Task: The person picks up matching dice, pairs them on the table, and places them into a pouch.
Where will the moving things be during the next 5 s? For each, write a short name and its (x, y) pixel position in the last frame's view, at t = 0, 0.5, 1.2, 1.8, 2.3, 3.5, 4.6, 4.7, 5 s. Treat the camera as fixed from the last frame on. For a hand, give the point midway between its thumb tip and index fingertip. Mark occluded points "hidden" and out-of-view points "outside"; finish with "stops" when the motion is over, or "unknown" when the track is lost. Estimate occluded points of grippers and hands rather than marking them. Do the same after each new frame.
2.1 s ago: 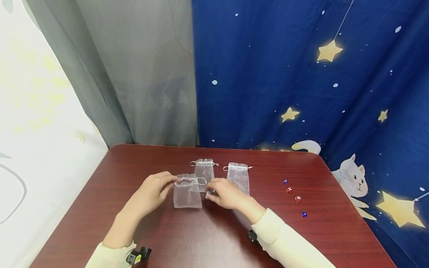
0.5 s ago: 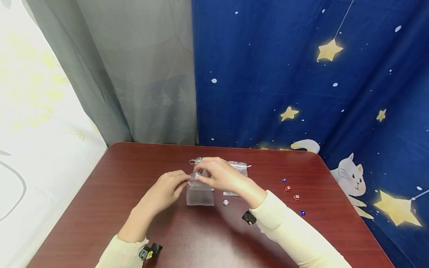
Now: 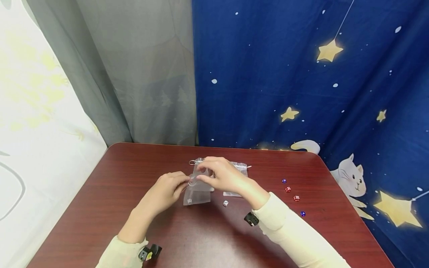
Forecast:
white die: (225, 203) (225, 203) (225, 203) (225, 203) (225, 204) (223, 185) (202, 179) (201, 202) (195, 204)
right hand: (193, 176) (204, 176) (214, 183) (219, 194) (220, 201) (219, 189) (198, 180) stops

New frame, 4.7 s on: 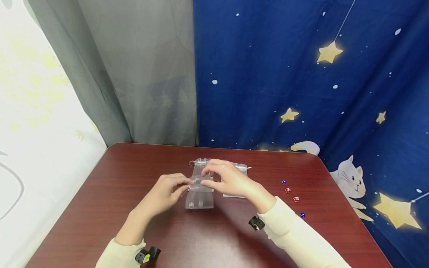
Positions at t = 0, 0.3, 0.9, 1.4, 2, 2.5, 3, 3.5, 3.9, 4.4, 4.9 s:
sheer white drawstring pouch: (200, 194) (198, 193) (197, 189) (198, 189) (194, 185) (184, 183) (165, 180) (163, 177) (164, 173) stops
white die: (191, 205) (190, 204) (189, 201) (191, 198) (187, 195) (177, 193) (158, 190) (157, 189) (158, 185) stops
white die: (200, 203) (195, 204) (193, 201) (196, 198) (191, 195) (181, 193) (162, 190) (161, 189) (161, 184) stops
left hand: (187, 187) (186, 187) (181, 179) (178, 176) (167, 172) (155, 171) (136, 167) (135, 161) (139, 162) (157, 169) (180, 177)
right hand: (198, 181) (198, 181) (206, 181) (215, 180) (223, 179) (213, 178) (195, 177) (186, 169) (185, 168) (194, 166) (210, 170)

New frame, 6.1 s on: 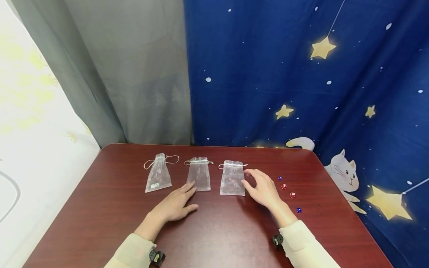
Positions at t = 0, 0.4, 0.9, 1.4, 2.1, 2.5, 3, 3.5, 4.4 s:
blue die: (280, 178) (280, 178) (280, 178) (279, 178) (272, 177) (263, 177) (249, 178) (236, 185) (214, 204)
right hand: (240, 177) (261, 174) (271, 174) (274, 179) (265, 179) (256, 178) (242, 180) (228, 187) (207, 206)

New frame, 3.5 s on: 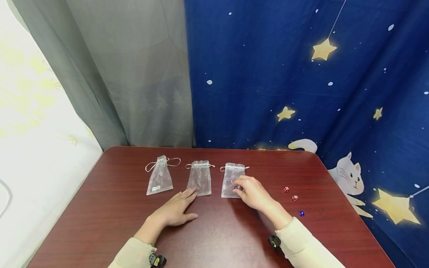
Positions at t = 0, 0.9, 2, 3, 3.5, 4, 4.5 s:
blue die: (237, 188) (215, 206) (214, 212) stops
right hand: (229, 190) (208, 209) (208, 211) (238, 201) (252, 202) (265, 203) (279, 206)

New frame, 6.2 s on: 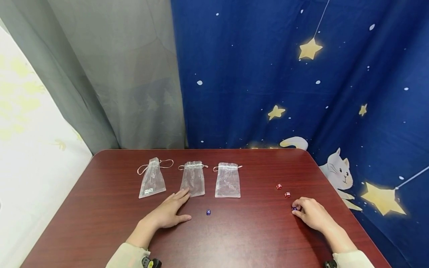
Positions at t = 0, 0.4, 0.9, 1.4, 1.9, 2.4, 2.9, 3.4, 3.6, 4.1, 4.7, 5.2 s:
blue die: (294, 209) (291, 206) (282, 203) (270, 200) (259, 199) (248, 197) (234, 202) (227, 207) (225, 209) (223, 210) stops
right hand: (289, 212) (287, 210) (277, 206) (266, 203) (254, 203) (244, 201) (229, 205) (222, 211) (219, 212) (217, 213) stops

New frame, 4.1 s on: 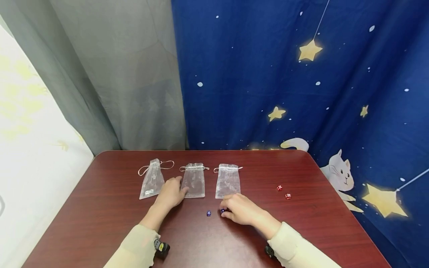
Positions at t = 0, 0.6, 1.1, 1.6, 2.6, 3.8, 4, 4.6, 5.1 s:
sheer white drawstring pouch: (194, 181) (194, 180) (193, 178) (192, 176) (200, 173) (205, 181) stops
left hand: (180, 183) (176, 191) (178, 190) (179, 186) (186, 184) (189, 194) (189, 194) (183, 177) (187, 176)
right hand: (217, 214) (217, 216) (216, 216) (214, 213) (214, 191) (211, 180) stops

